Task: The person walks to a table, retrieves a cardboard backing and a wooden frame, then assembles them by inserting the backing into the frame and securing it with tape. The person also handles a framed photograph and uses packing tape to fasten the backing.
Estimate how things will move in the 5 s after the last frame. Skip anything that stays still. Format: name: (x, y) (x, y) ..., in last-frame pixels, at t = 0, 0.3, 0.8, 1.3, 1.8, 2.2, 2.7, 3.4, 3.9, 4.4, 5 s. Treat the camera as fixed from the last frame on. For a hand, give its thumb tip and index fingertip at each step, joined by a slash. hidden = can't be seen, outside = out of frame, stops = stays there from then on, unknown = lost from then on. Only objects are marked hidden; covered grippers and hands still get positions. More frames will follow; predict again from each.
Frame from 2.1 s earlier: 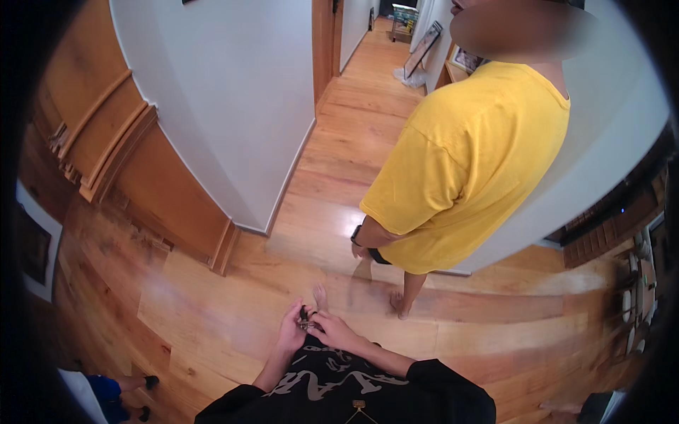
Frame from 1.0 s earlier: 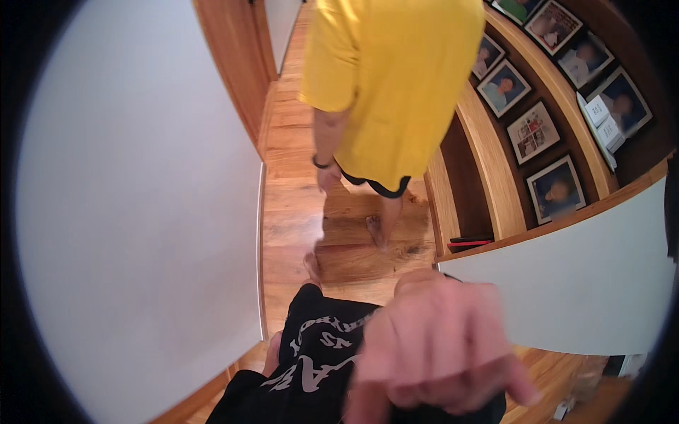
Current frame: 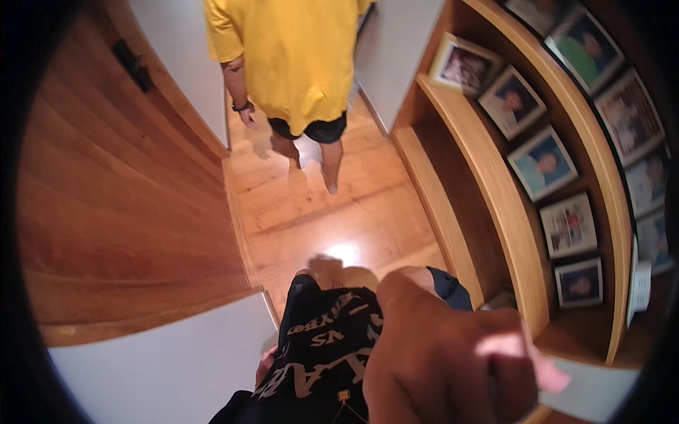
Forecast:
keys with black fob and strap: hidden hidden hidden hidden hidden hidden hidden (218, 8) outside outside outside
left hand: (280, 341)/(282, 340) (265, 283)/(268, 282) (235, 176)/(240, 179) (227, 89)/(230, 87) (227, 55)/(230, 58) (232, 32)/(233, 32) (224, 22)/(226, 25) (217, 8)/(219, 9) outside stops
right hand: (569, 422)/outside (299, 161)/(302, 164) (320, 134)/(323, 141) (298, 70)/(294, 75) (282, 42)/(280, 46) (280, 21)/(281, 23) outside outside outside outside outside

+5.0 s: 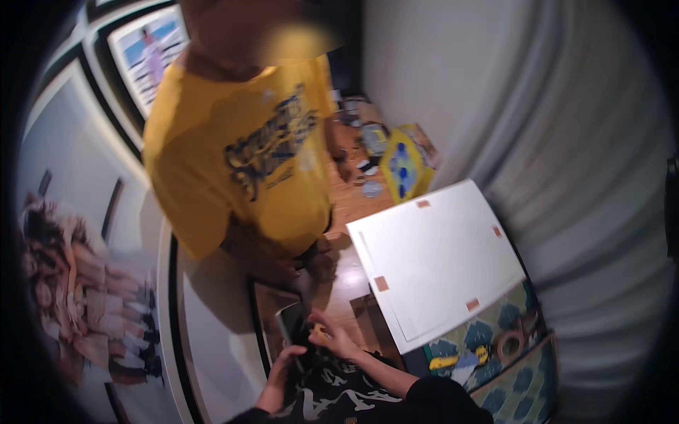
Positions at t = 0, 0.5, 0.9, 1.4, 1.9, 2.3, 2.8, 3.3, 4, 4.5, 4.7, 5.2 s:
keys with black fob and strap: (340, 357) (331, 294) (320, 265) (344, 224) (351, 190) (362, 203) (368, 155) (346, 139) (366, 125) (362, 126) (359, 130) (343, 140)
smartphone in patterned case: (296, 332) (309, 284) (287, 258) (298, 241) (327, 185) (344, 157) (323, 130) (310, 139) (354, 136) (361, 141) (355, 139) hidden
left hand: (301, 352)/(311, 340) (309, 300)/(325, 288) (280, 268)/(303, 263) (293, 256)/(307, 247) (324, 189)/(338, 188) (345, 154)/(353, 158) (325, 127)/(329, 130) (312, 137)/(314, 141) (353, 134)/(356, 138) (360, 139)/(361, 140) (353, 137)/(356, 139) (314, 147)/(314, 152)
right hand: (310, 338)/(313, 313) (337, 279)/(327, 287) (332, 266)/(331, 277) (343, 227)/(338, 231) (357, 190)/(358, 186) (366, 197)/(362, 198) (366, 151)/(366, 152) (345, 134)/(347, 137) (367, 121)/(368, 125) (364, 123)/(365, 126) (361, 127)/(363, 130) (342, 137)/(344, 141)

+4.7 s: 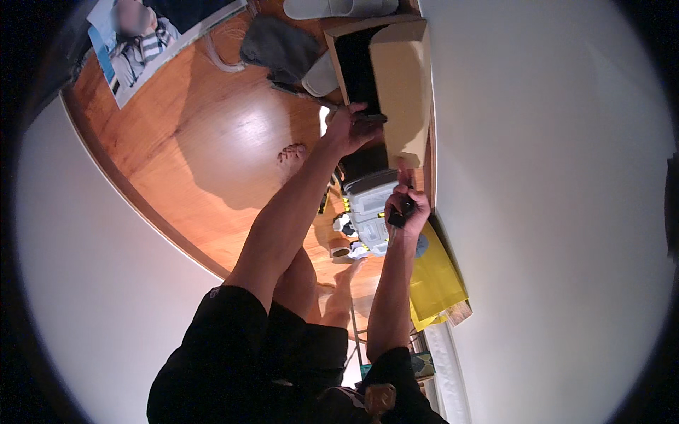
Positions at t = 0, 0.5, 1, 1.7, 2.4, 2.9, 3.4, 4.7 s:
keys with black fob and strap: (401, 212) (340, 303) (259, 381) hidden hidden hidden hidden hidden
brown cardboard shoebox: (384, 90) (373, 124) stops
left hand: (362, 104)/(370, 107) (220, 176)/(224, 175) (277, 215)/(265, 207) (348, 320)/(341, 323) (356, 333)/(354, 326) (360, 316)/(356, 315) (365, 330)/(363, 323) (391, 351)/(394, 338)
right hand: (412, 192)/(411, 167) (339, 290)/(340, 269) (267, 380)/(268, 364) (241, 373)/(235, 370) (229, 360)/(227, 355) (226, 363)/(222, 357) (266, 362)/(267, 358) (362, 356)/(358, 352)

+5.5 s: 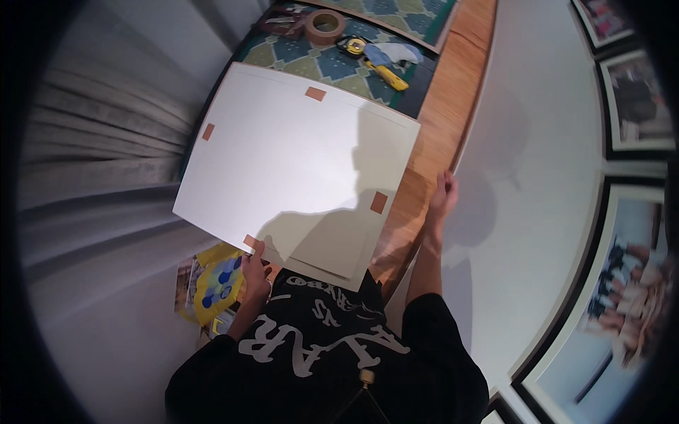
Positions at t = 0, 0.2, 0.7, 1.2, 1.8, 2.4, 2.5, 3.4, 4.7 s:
photo taped to white mat: (297, 170) (293, 166) (285, 161) (288, 156) (294, 74) (474, 32) (467, 39) outside (379, 2)
left hand: (262, 243)/(259, 249) (267, 245)/(257, 252) (272, 248)/(260, 257) (278, 245)/(269, 258) (285, 232)/(282, 245) (335, 222)/(327, 223) (335, 222)/(327, 223) (422, 122)/(407, 129) (350, 31)/(339, 41)
right hand: (441, 175)/(443, 173) (373, 105)/(378, 95) (327, 96)/(329, 79) (307, 82)/(309, 73) outside outside (555, 4)/outside outside outside

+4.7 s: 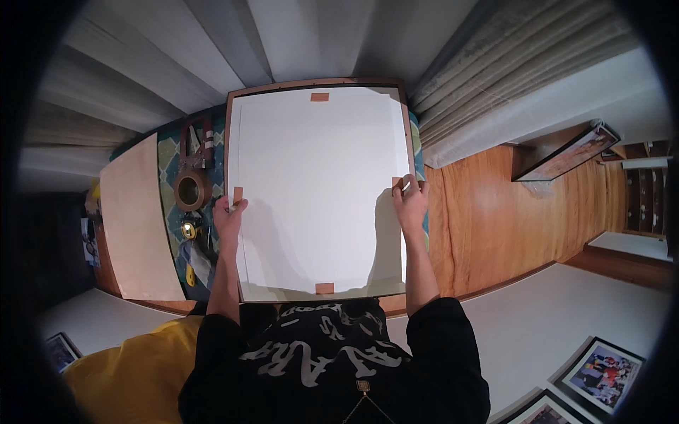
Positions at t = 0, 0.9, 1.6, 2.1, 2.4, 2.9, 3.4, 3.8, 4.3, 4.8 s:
left hand: (244, 202)/(230, 199) (250, 205)/(237, 195) (243, 120)/(242, 105) (232, 247)/(226, 241) (252, 290)/(245, 284) (258, 281)/(244, 278) (257, 235)/(244, 216) (268, 218)/(253, 201) (262, 217)/(251, 181) (192, 219)/(170, 223)
right hand: (399, 187)/(408, 177) (404, 185)/(406, 175) (409, 189)/(415, 179) (412, 250)/(409, 229) (408, 278)/(404, 259) (406, 273)/(389, 258) (398, 262)/(387, 245) (395, 209)/(387, 186) (394, 204)/(382, 159) (404, 206)/(389, 154)

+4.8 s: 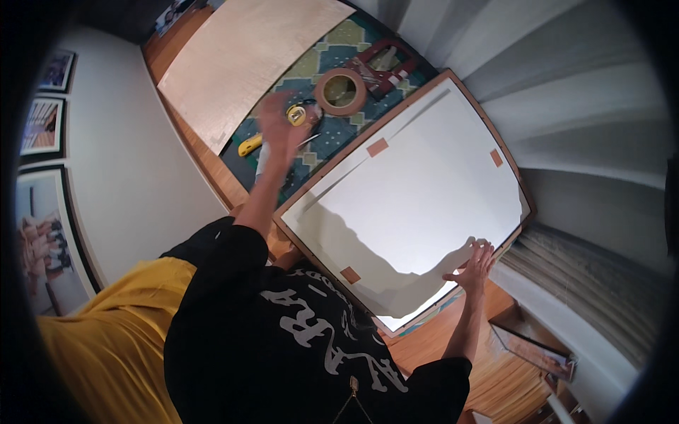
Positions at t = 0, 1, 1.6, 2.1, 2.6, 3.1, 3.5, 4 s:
tan backing board: (244, 61) (233, 40) (250, 204) (409, 336) (478, 421) (476, 414) (480, 399) (461, 376)
left hand: (315, 112)/(292, 90) (182, 99)/(187, 97) (203, 287)/(181, 258) (290, 385)/(268, 367) outside (430, 422)/(439, 417) (434, 406)/(443, 400) (452, 388)/(453, 385)
right hand: (446, 279)/(477, 241) (446, 276)/(477, 239) (443, 268)/(472, 245) (467, 338)/(467, 333) (479, 334)/(468, 342) (471, 305)/(456, 303) (475, 322)/(462, 317) (470, 381)/(462, 376)

